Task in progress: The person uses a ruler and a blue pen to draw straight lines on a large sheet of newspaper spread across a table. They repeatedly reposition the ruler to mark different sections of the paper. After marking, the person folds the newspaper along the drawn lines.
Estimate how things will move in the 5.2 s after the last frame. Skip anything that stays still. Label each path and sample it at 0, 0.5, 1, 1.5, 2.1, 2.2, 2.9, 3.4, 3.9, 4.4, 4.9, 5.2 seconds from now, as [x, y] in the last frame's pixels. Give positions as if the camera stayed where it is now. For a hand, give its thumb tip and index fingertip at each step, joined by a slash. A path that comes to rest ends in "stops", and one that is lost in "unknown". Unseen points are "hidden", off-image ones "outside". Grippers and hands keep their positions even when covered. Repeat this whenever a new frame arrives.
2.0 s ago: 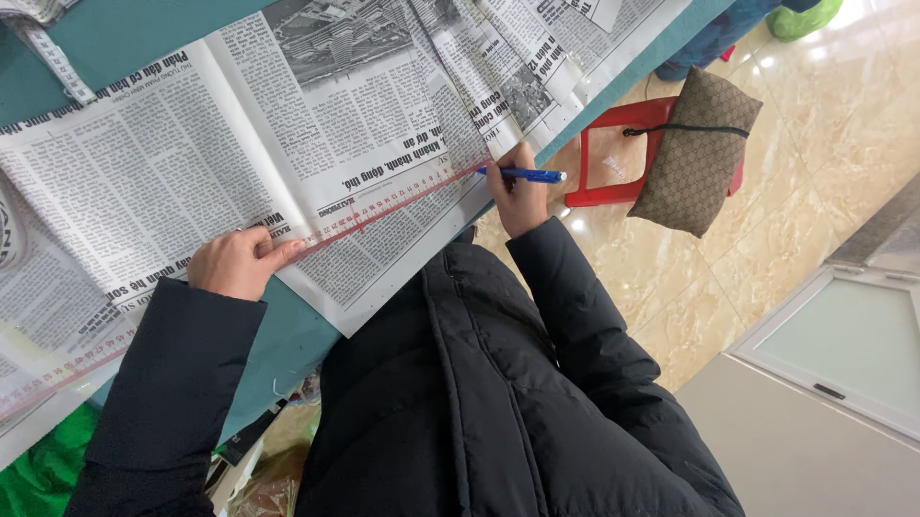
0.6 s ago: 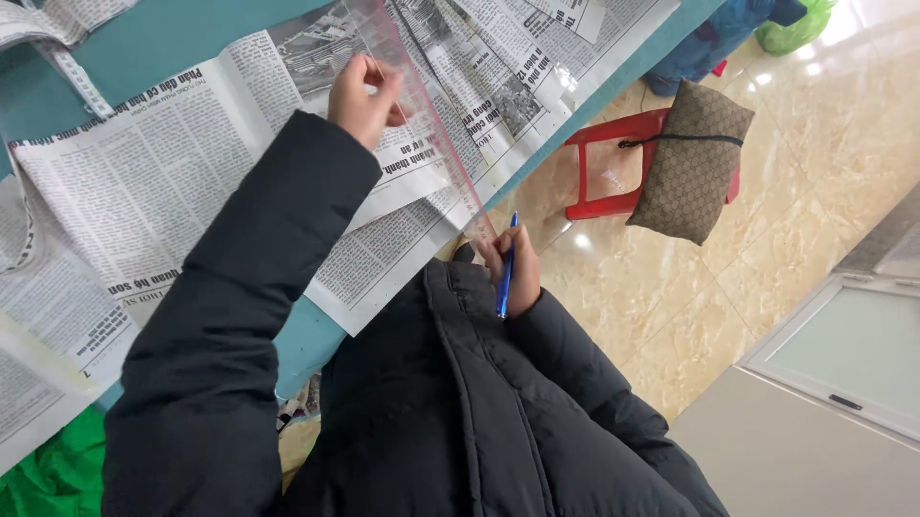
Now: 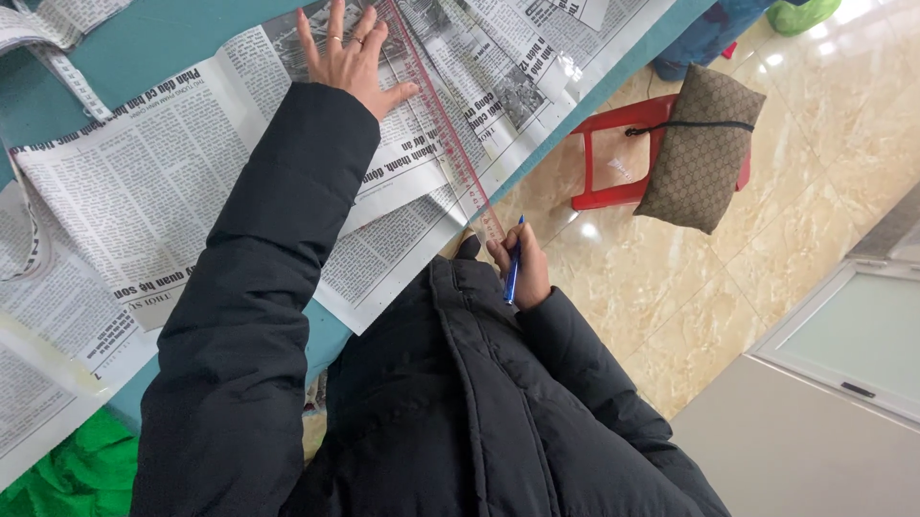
clear ruler with red markings: [437, 141] [442, 147] [440, 145] [440, 146] [439, 136] [440, 137] [445, 133] [439, 140] [467, 66] outside outside outside
blue pen: [513, 264] [519, 270] [518, 269] [552, 237] outside outside [482, 125] [546, 210] [548, 222] outside outside outside
left hand: [419, 83]/[383, 22] [429, 99]/[383, 14] [427, 99]/[382, 16] [426, 103]/[379, 19] [431, 100]/[382, 21] [432, 101]/[383, 22] [431, 103]/[385, 27] [429, 102]/[386, 28] [410, 119]/[370, 53] [494, 193]/[452, 147] [553, 102]/[507, 64] [540, 79]/[486, 46]
right hand: [490, 242]/[513, 249] [493, 250]/[515, 255] [491, 251]/[513, 254] [528, 210]/[525, 201] outside outside [462, 119]/[456, 120] [532, 202]/[524, 203] [534, 211]/[549, 169] [647, 9]/outside outside outside

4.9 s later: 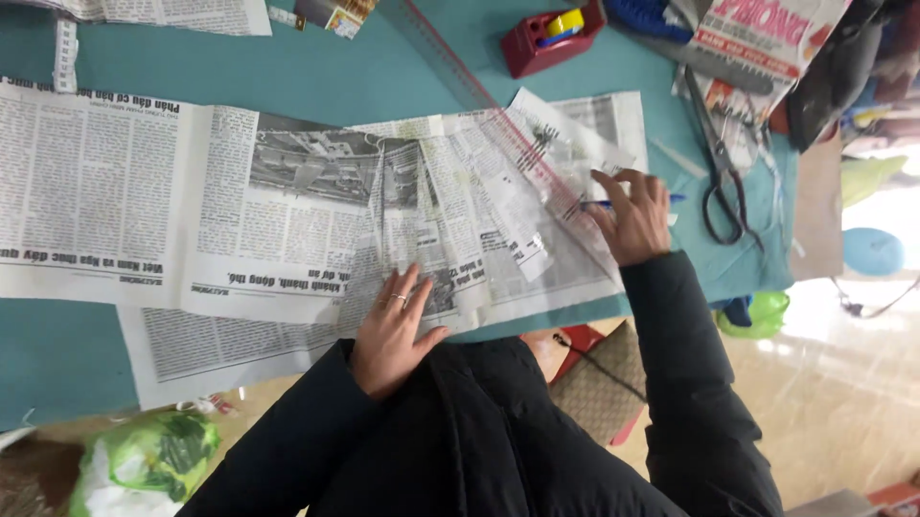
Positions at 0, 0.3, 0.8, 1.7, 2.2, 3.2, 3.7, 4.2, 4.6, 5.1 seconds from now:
blue pen: [630, 201] [596, 143] stops
piece of clear tape: hidden hidden hidden [596, 38] [621, 64] [342, 186] [369, 166] hidden hidden hidden
left hand: [450, 328]/[430, 279] [448, 307]/[420, 258] [457, 295]/[432, 248] [464, 291]/[447, 239] [460, 300]/[445, 249] [439, 301]/[413, 251] [441, 303]/[414, 250] [442, 298]/[414, 249] [451, 314]/[431, 256] [454, 312]/[435, 252]
right hand: [583, 207]/[594, 175] [598, 69]/[599, 47] [585, 7]/[591, 12] [602, 23]/[597, 32] [620, 35]/[625, 39] [377, 203]/[337, 197] [384, 215]/[368, 166] [401, 163]/[409, 129] [625, 24]/[628, 13] [596, 22]/[590, 24]

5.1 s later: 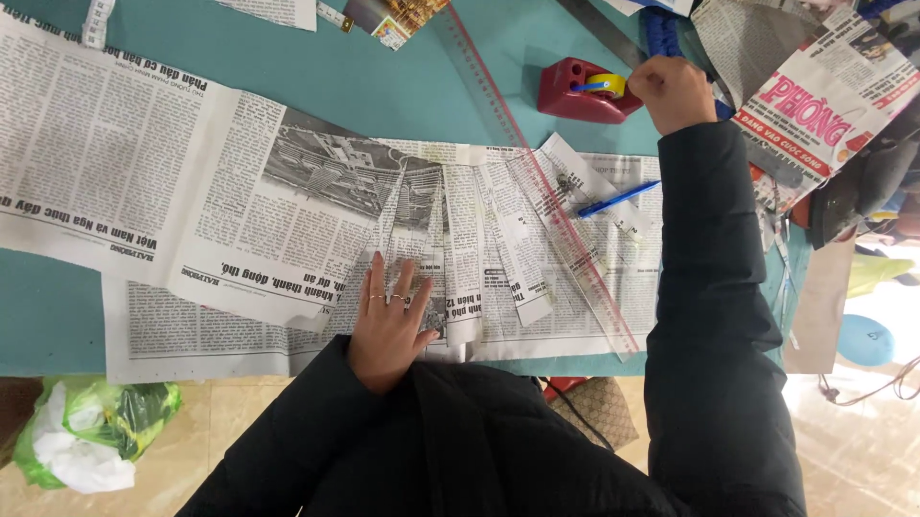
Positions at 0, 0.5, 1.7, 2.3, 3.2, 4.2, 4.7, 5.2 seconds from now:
piece of clear tape: hidden [639, 85] [645, 198] [523, 298] [513, 248] [511, 247] [509, 258] [494, 260]
left hand: [438, 338]/[432, 277] [437, 338]/[434, 277] [433, 341]/[434, 288] [369, 347]/[362, 295] [347, 354]/[349, 301] [342, 357]/[347, 303] [336, 362]/[343, 307] [327, 377]/[341, 323]
right hand: [639, 80]/[633, 80] [658, 74]/[658, 89] [650, 185]/[652, 194] [511, 314]/[533, 284] [507, 255]/[526, 247] [499, 253]/[523, 245] [501, 262]/[536, 263] [479, 282]/[500, 256]

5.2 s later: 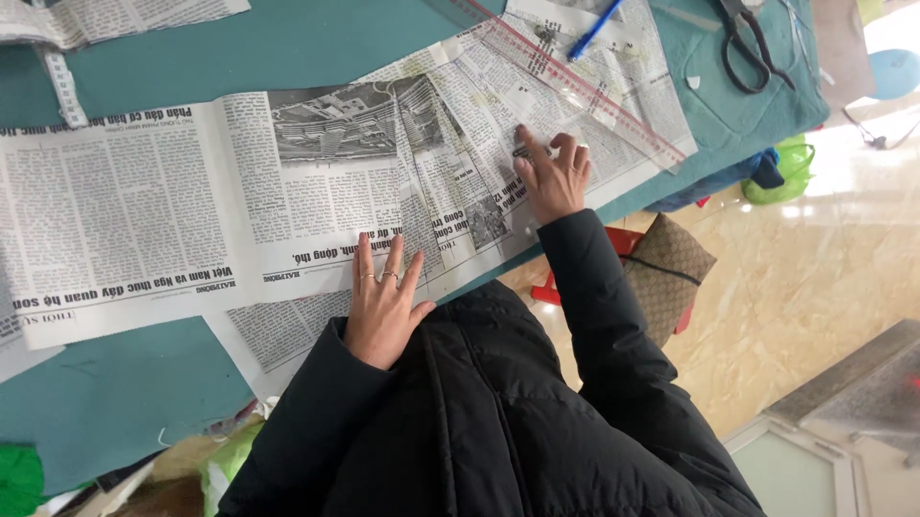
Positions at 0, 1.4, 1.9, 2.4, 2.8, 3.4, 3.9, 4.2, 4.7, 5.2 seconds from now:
clear ruler with red markings: [543, 65] outside outside outside stops
piece of clear tape: hidden hidden hidden hidden outside outside outside outside [543, 92] [535, 86]
left hand: [434, 306]/[421, 254] [560, 153]/[531, 107] [557, 154]/[530, 108] [559, 156]/[531, 104] [556, 158]/[529, 105] [557, 155]/[529, 104] [554, 157]/[530, 106] [548, 156]/[531, 109] [550, 151]/[532, 107] [570, 117]/[534, 95]
right hand: [518, 161]/[523, 130] [744, 26]/[756, 21] outside outside outside outside outside outside [546, 84]/[548, 52] [536, 83]/[544, 61]

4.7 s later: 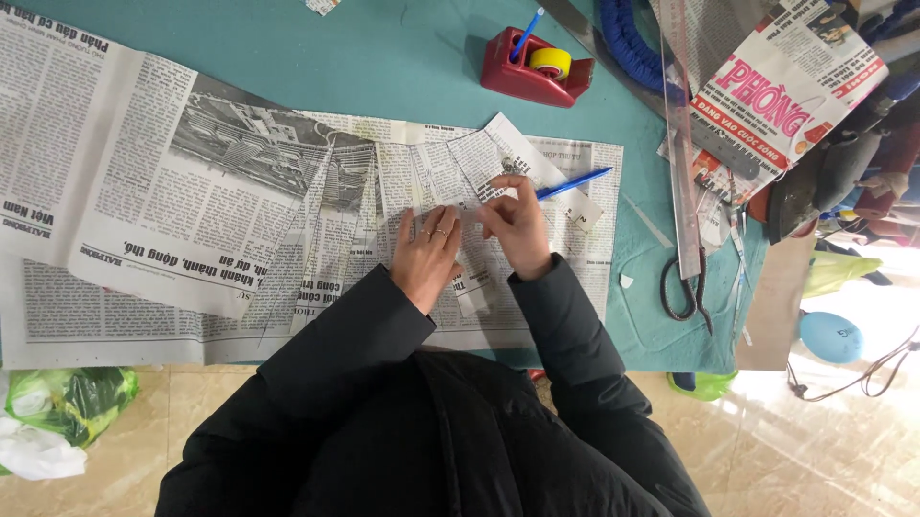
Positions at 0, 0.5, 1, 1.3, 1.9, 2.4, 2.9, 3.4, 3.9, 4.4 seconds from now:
piece of clear tape: hidden hidden hidden hidden hidden hidden [588, 68] [593, 90] [573, 147] [474, 194]
left hand: [460, 267]/[456, 221] [482, 252]/[461, 213] [480, 245]/[466, 202] [466, 253]/[459, 219] [479, 263]/[478, 214] [482, 222]/[478, 164] [474, 219]/[474, 164] [475, 217]/[476, 164] [469, 219]/[474, 167] [459, 216]/[467, 166]
right hand: [479, 209]/[494, 183] [475, 201]/[492, 187] [475, 201]/[492, 187] [480, 200]/[497, 190] [570, 156]/[582, 141] [587, 59]/[580, 58] [605, 54]/[602, 67] [595, 76]/[593, 84] [583, 132]/[579, 133] [481, 194]/[493, 162]

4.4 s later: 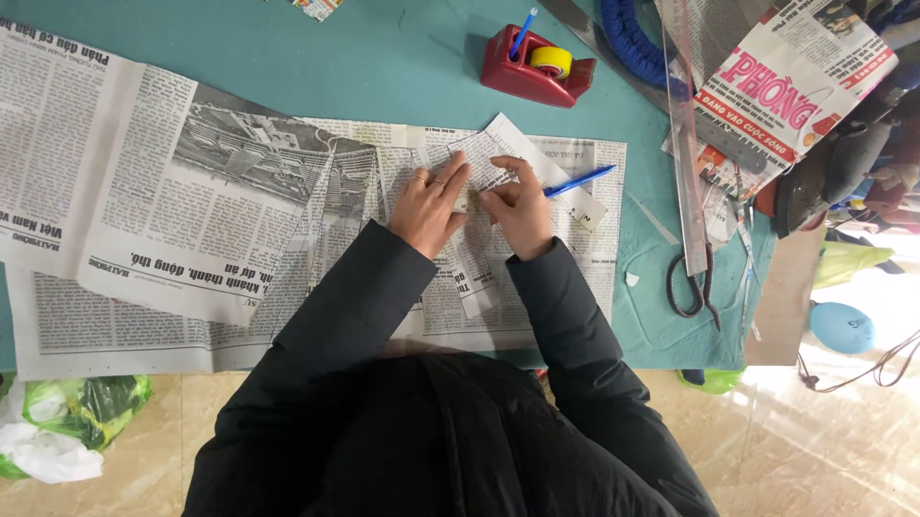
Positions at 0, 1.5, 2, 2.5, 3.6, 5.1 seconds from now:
blue pen: [578, 181] [578, 181] [562, 206] [630, 138] [692, 174] [692, 174]
taped newspaper pattern sheet: [226, 237] [226, 237] [226, 237] [221, 238] [256, 220] [229, 213]
left hand: [461, 218]/[467, 169] [485, 253]/[488, 207] [501, 320]/[506, 274] [417, 349]/[421, 316] [203, 318]/[184, 284] [468, 159]/[462, 144]
right hand: [482, 196]/[493, 164] [548, 237]/[559, 223] [550, 203]/[558, 187] [603, 178]/[624, 149] [383, 314]/[389, 290] [549, 275]/[570, 249]

